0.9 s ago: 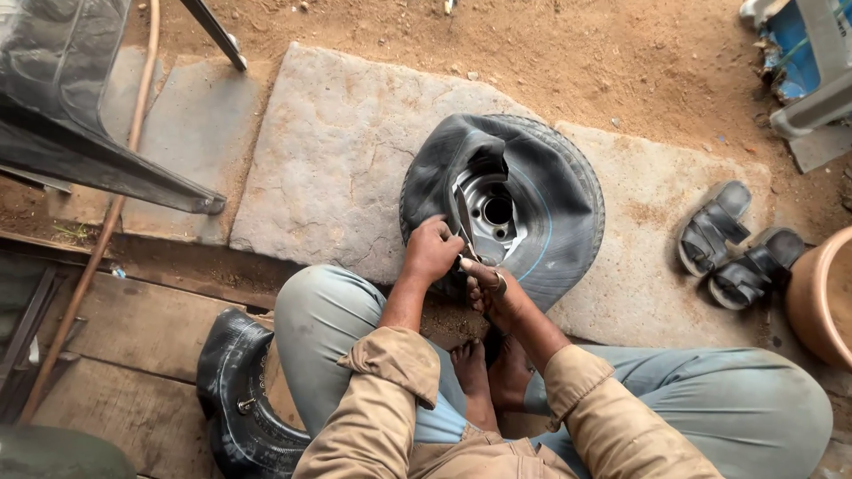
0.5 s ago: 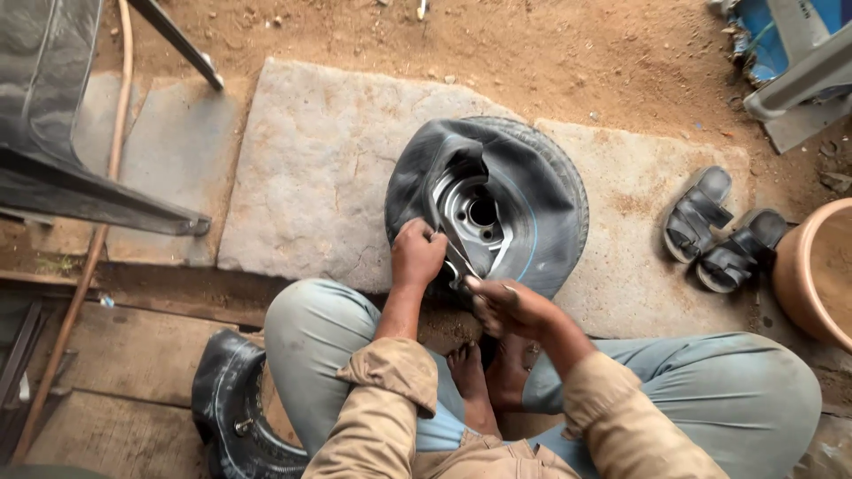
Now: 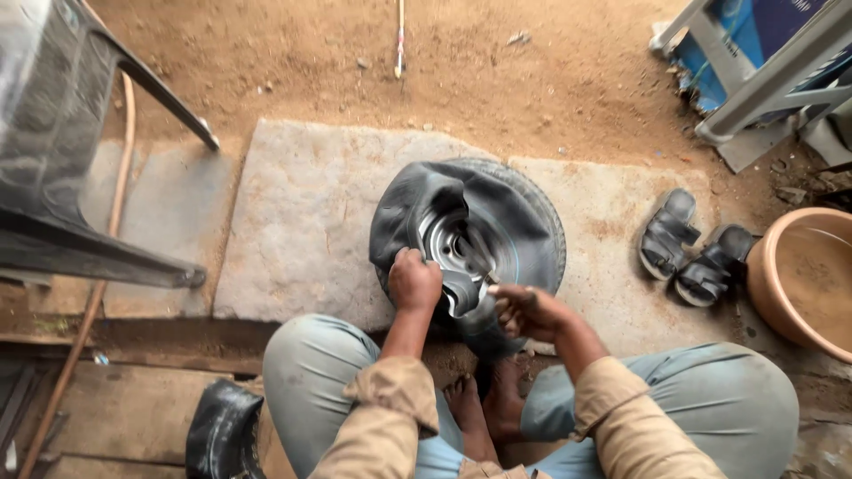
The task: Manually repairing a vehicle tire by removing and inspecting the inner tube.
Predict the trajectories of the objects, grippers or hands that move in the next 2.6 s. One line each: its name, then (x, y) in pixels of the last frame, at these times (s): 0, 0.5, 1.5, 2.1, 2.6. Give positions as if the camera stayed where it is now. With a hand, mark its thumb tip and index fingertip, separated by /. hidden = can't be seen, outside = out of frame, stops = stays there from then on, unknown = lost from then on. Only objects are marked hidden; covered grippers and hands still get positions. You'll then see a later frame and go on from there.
black rubber inner tube: (463, 246) (468, 227) (504, 233) (510, 230) (487, 219)
large metal scissors: (482, 286) (534, 243) (512, 219) (508, 255) (531, 264)
left hand: (426, 258)/(421, 258) (385, 264)/(380, 264) (447, 249)/(437, 255) (446, 193)/(433, 193) (409, 181)/(408, 187)
right hand: (497, 284)/(503, 296) (527, 229)/(534, 245) (513, 267)/(531, 261) (511, 286)/(515, 271) (504, 301)/(510, 291)

